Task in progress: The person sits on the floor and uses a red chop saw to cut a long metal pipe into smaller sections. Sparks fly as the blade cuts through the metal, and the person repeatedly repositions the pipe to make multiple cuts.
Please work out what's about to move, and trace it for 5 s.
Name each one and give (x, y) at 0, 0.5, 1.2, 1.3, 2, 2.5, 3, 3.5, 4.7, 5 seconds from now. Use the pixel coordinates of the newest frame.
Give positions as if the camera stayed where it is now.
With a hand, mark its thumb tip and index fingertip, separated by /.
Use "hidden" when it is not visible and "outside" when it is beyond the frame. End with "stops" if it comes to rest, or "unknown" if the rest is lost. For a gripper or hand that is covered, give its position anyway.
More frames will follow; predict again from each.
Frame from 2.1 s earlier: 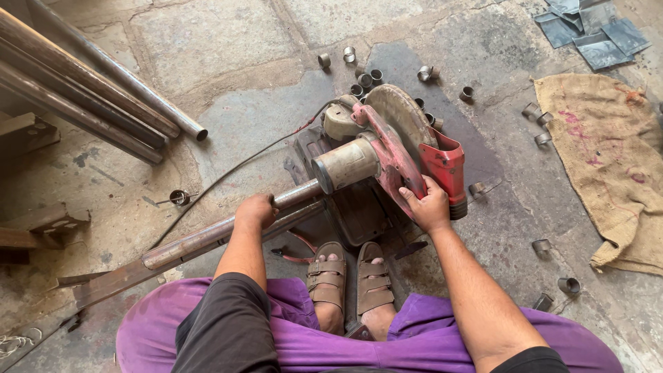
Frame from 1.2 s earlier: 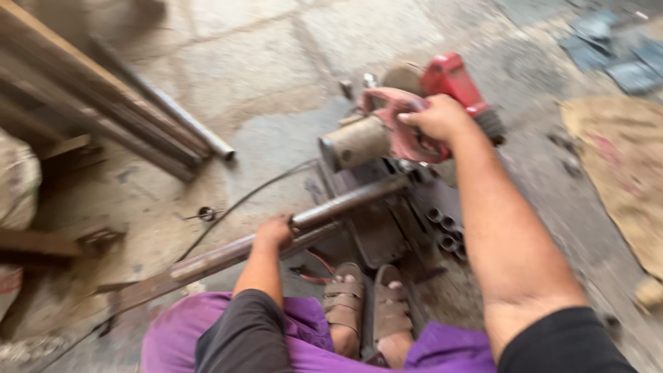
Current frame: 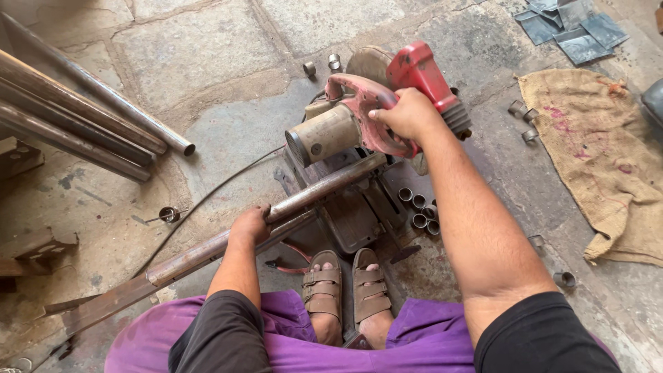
red chop saw: (371, 116) (371, 137) (372, 150) (373, 150) (374, 151) stops
right hand: (372, 117)/(383, 116) (386, 148)/(400, 146) (392, 173)/(405, 166) (393, 173)/(406, 166) (394, 177)/(406, 170) (394, 177)/(405, 168) (394, 177)/(406, 169) (395, 177)/(406, 169) (396, 183)/(406, 175) (396, 185)/(405, 177)

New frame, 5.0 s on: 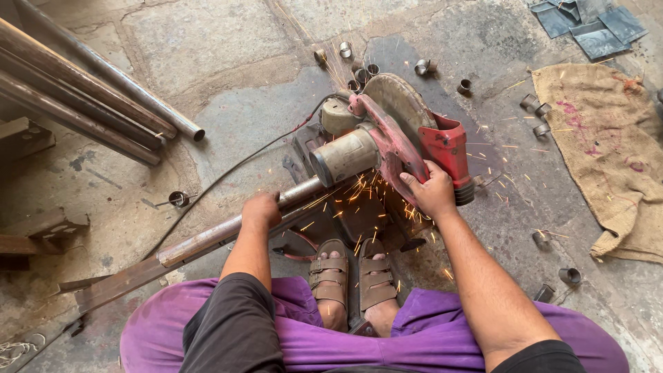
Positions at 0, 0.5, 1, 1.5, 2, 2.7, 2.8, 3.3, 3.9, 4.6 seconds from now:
red chop saw: (382, 145) (383, 146) (382, 148) (382, 150) (381, 151) (380, 106) (380, 105) (379, 104) (380, 107) (379, 113)
right hand: (403, 175)/(412, 167) (402, 178)/(412, 170) (402, 180)/(412, 172) (402, 182)/(412, 173) (402, 184)/(411, 175) (390, 110)/(401, 107) (390, 107)/(400, 104) (389, 106)/(399, 104) (388, 109)/(400, 106) (393, 121)/(406, 118)

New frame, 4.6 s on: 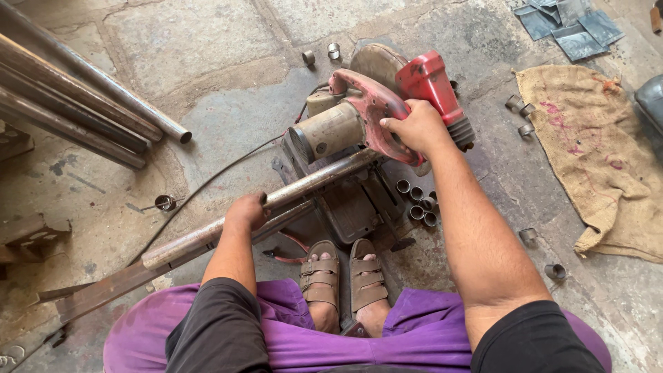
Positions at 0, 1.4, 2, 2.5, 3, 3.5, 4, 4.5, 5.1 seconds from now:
red chop saw: (369, 116) (372, 141) (373, 141) (373, 142) (374, 144) (373, 145) stops
right hand: (382, 124)/(395, 121) (391, 165)/(404, 157) (392, 166)/(404, 156) (392, 167)/(403, 158) (393, 167)/(403, 159) (393, 169)/(402, 160) (393, 171)/(402, 161) stops

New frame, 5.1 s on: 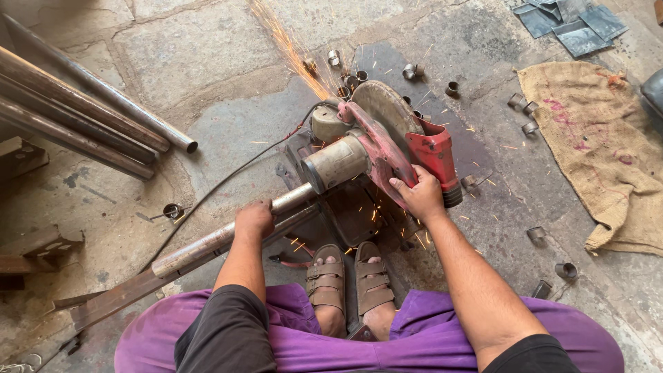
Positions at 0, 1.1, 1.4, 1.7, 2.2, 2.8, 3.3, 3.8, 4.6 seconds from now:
red chop saw: (372, 154) (372, 158) (373, 158) (369, 131) (364, 110) stops
long metal pipe: (268, 210) (268, 212) (268, 211) (259, 211) (256, 209) (261, 201) (283, 214) (280, 207) (268, 209)
left hand: (274, 216)/(268, 207) (273, 218)/(268, 208) (274, 218)/(269, 207) (265, 222)/(262, 204) (252, 225)/(247, 210) (260, 216)/(257, 195) (276, 223)/(279, 206) (272, 220)/(273, 202) (263, 223)/(261, 207)
right hand: (392, 181)/(401, 170) (392, 187)/(401, 179) (391, 185)/(402, 175) (383, 148)/(391, 140) (369, 106)/(376, 106) stops

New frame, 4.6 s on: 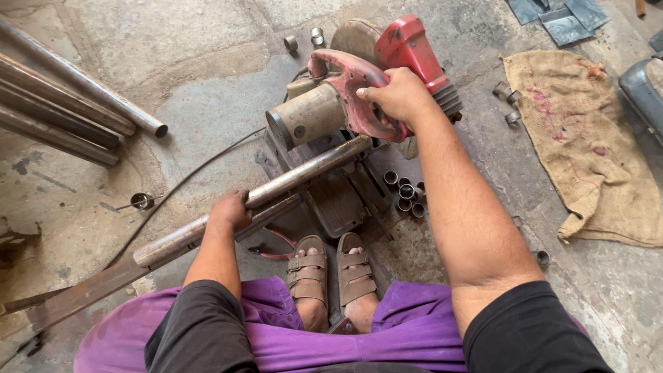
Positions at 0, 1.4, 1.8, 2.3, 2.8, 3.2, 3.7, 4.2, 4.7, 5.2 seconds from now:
red chop saw: (351, 98) (353, 131) (353, 130) (354, 131) (354, 132) (354, 133) (355, 135) stops
right hand: (359, 96)/(370, 97) (372, 157)/(385, 149) (373, 159)/(385, 149) (373, 158)/(385, 148) (374, 160)/(385, 150) (374, 159)/(385, 151) (374, 161)/(386, 152) (374, 163)/(385, 154) (374, 165)/(384, 157) (375, 168)/(384, 159)

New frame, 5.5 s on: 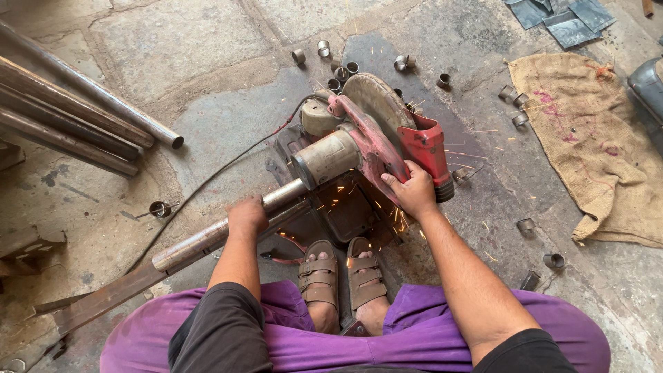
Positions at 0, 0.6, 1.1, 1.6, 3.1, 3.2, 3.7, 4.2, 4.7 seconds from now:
red chop saw: (364, 147) (363, 149) (364, 150) (363, 151) (353, 100) (353, 101) (352, 102) (352, 104) (353, 120)
right hand: (384, 176)/(393, 165) (384, 179)/(393, 169) (385, 180)/(394, 171) (384, 183)/(393, 173) (359, 99)/(369, 98) (360, 100)/(369, 98) (359, 102)/(369, 100) (360, 105)/(370, 102) (370, 132)/(383, 129)

